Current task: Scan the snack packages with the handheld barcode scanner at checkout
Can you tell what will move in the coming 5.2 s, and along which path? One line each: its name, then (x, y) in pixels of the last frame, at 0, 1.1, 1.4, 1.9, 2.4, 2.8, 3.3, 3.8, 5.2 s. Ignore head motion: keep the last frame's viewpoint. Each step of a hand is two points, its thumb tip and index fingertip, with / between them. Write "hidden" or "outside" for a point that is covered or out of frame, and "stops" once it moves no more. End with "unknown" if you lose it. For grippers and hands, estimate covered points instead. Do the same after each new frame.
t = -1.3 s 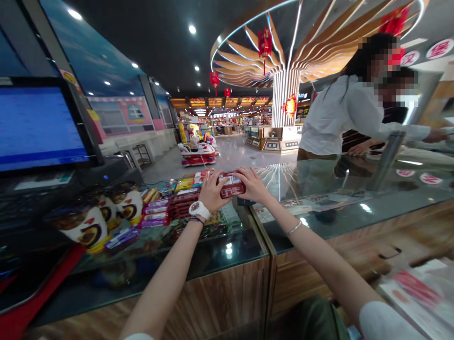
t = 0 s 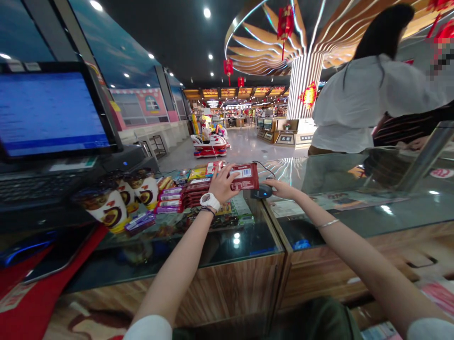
dark red snack packet: (243, 177) (241, 175) (239, 175) (235, 177) (236, 177) (237, 177) (241, 181) (242, 181) (198, 181)
black handheld barcode scanner: (263, 190) (283, 157) (268, 172) (264, 176) (264, 176) (274, 170) (278, 187) (279, 190) (279, 191)
left hand: (238, 190)/(240, 176) (236, 187)/(236, 174) (235, 187)/(235, 174) (232, 188)/(232, 176) (232, 188)/(233, 176) (233, 189)/(234, 177) (237, 193)/(239, 180) (238, 193)/(239, 180) (200, 189)/(198, 183)
right hand: (271, 192)/(258, 186) (279, 170)/(278, 166) (273, 183)/(270, 176) (269, 186)/(267, 181) (268, 187)/(266, 179) (278, 182)/(272, 170) (288, 192)/(277, 188) (289, 191)/(278, 190) (208, 188)/(204, 186)

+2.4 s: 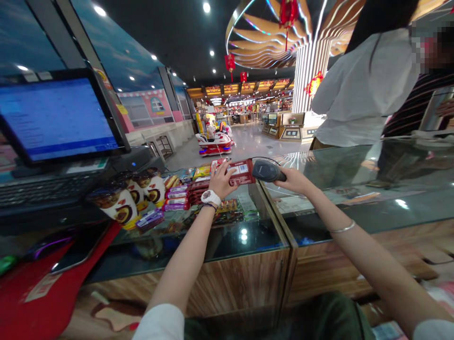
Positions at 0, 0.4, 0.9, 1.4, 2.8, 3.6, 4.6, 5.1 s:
dark red snack packet: (239, 173) (240, 173) (245, 177) (246, 177) (202, 178) (205, 182) (207, 180) (204, 178)
black handheld barcode scanner: (267, 171) (278, 165) (283, 182) (284, 185) stops
left hand: (236, 184)/(237, 172) (237, 185)/(238, 173) (241, 188)/(243, 176) (242, 189)/(243, 176) (205, 185)/(202, 180) (202, 190)/(206, 186) (204, 188)/(207, 182) (239, 196)/(244, 195)
right hand: (272, 182)/(270, 175) (282, 177)/(276, 165) (293, 186)/(282, 183) (294, 186)/(282, 185) (212, 185)/(208, 183) (216, 193)/(206, 186) (218, 192)/(207, 185) (234, 161)/(236, 162)

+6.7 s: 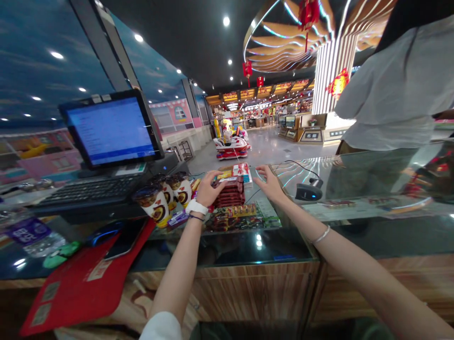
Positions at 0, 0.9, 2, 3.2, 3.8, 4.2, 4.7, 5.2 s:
dark red snack packet: (228, 180) (228, 183) (232, 186) (268, 195) (269, 191) (268, 189) (267, 189) (265, 186)
black handheld barcode scanner: (309, 192) (309, 192) (309, 192) (309, 192) (309, 192) (309, 192) (307, 190) (300, 181)
left hand: (226, 181)/(225, 176) (222, 194)/(220, 186) (230, 192)/(227, 192) (269, 208)/(268, 183) (268, 205)/(268, 180) (266, 201)/(266, 178) (266, 200)/(264, 177) (263, 199)/(263, 176)
right hand: (254, 179)/(254, 171) (237, 200)/(235, 186) (244, 190)/(238, 189) (274, 208)/(268, 187) (277, 203)/(271, 189) (287, 181)/(282, 169) (319, 193)/(301, 183) (306, 189)/(299, 179)

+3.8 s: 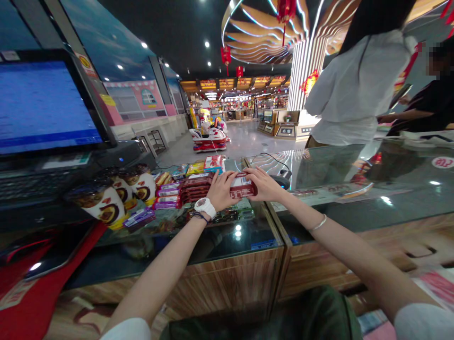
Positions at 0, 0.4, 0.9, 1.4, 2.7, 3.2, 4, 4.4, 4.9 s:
dark red snack packet: (241, 185) (241, 183) (239, 183) (238, 180) (232, 178) (231, 179) (234, 181) (244, 175) (293, 175)
black handheld barcode scanner: (282, 180) (282, 180) (278, 183) (272, 174) (261, 176) (262, 174) (270, 187) (268, 181) (268, 181)
left hand: (240, 199)/(240, 174) (239, 195)/(238, 172) (238, 194)/(237, 171) (236, 193)/(235, 170) (230, 190)/(229, 167) (230, 190)/(230, 167) (232, 193)/(231, 170) (242, 189)/(238, 170) (298, 192)/(290, 172)
right hand: (249, 197)/(244, 183) (258, 175)/(254, 162) (288, 185)/(273, 176) (277, 182)/(271, 173) (266, 186)/(267, 181) (269, 184)/(262, 172) (279, 187)/(263, 181) (271, 176)/(265, 165) (307, 189)/(297, 184)

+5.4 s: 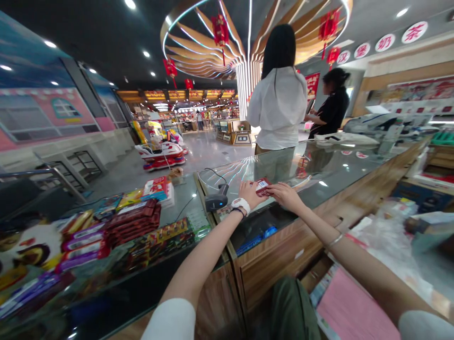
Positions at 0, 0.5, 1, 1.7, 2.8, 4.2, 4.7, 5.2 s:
dark red snack packet: (261, 188) (267, 189) (266, 178) (263, 169) (265, 169) (261, 178) stops
dark red snack packet: (133, 212) (133, 212) (133, 212) (133, 212) (133, 212) (133, 212) (133, 212) (138, 223)
left hand: (268, 198)/(258, 186) (271, 196)/(261, 185) (262, 192)/(262, 186) (263, 186)/(260, 179) (262, 185)/(258, 177) (145, 216)/(146, 206) (133, 225)/(129, 214) (138, 232)/(132, 220)
right hand: (271, 194)/(265, 192) (278, 195)/(268, 188) (267, 189)/(261, 183) (263, 178)/(265, 172) (263, 179)/(263, 170) (160, 219)/(153, 202) (154, 225)/(153, 209) (155, 228)/(154, 215)

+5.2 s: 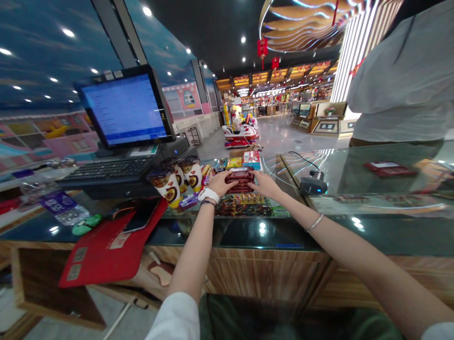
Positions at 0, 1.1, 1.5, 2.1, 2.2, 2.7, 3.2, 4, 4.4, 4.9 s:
dark red snack packet: (239, 176) (247, 179) (267, 172) (272, 173) (273, 174) (274, 175) (279, 171) (274, 168) (272, 168) (268, 165)
black handheld barcode scanner: (314, 185) (314, 185) (314, 185) (314, 185) (314, 185) (314, 185) (314, 185) (310, 183) (307, 181) (306, 156)
left hand: (237, 182)/(234, 172) (248, 181)/(245, 173) (268, 183)/(264, 167) (269, 186)/(266, 169) (269, 187)/(268, 170) (269, 188)/(272, 169) (272, 182)/(279, 166) (269, 180)/(272, 166) (267, 180)/(269, 166) (264, 178)/(265, 164)
right hand: (249, 184)/(248, 173) (258, 179)/(252, 178) (278, 179)/(273, 179) (277, 189)/(276, 161) (278, 190)/(276, 161) (281, 185)/(276, 167) (283, 183)/(277, 162) (317, 184)/(301, 178) (314, 181)/(300, 175) (310, 170)/(304, 156)

